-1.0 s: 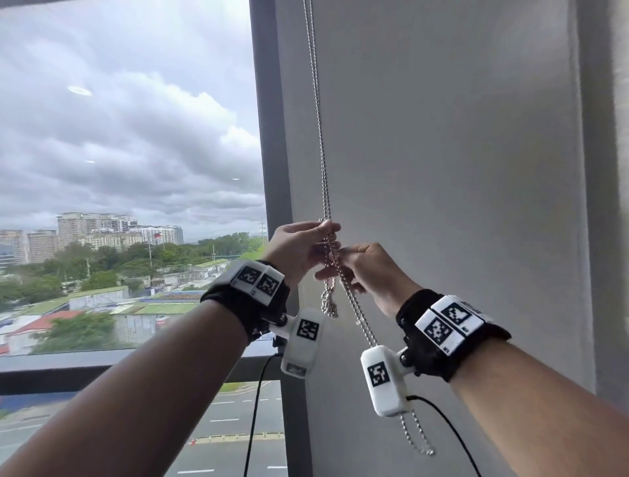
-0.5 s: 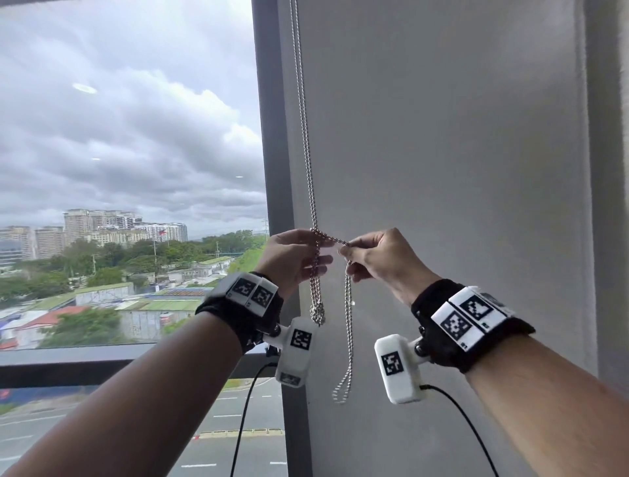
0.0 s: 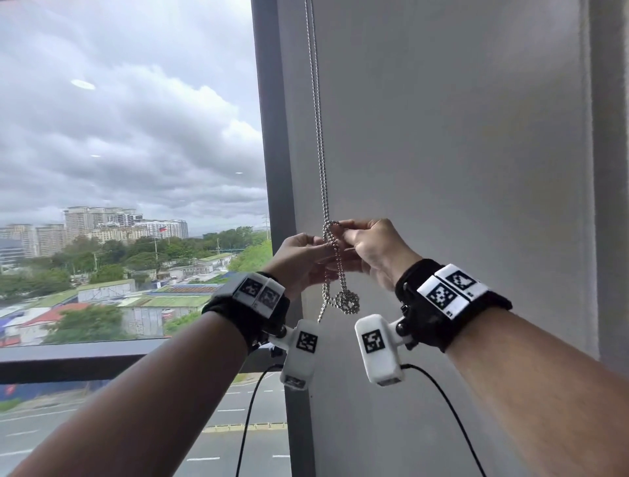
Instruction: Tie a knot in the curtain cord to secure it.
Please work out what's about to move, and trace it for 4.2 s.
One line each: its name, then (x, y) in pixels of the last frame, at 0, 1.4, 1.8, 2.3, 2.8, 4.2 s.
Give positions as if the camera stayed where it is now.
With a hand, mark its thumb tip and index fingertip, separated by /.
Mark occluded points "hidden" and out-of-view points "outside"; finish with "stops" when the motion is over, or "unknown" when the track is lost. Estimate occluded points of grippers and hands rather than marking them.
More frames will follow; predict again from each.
silver beaded curtain cord: (329, 234) (338, 263) (341, 285) (345, 298) (344, 300) (327, 299)
left hand: (344, 247)/(329, 245) (333, 309)/(337, 310) (329, 307)/(337, 322) (335, 299)/(337, 313) (337, 308)/(342, 310) (331, 343)/(338, 344)
right hand: (335, 232)/(327, 230) (347, 259)/(329, 256) (333, 258)/(325, 274) (333, 272)/(326, 286) (335, 276)/(325, 286) (319, 331)/(322, 325)

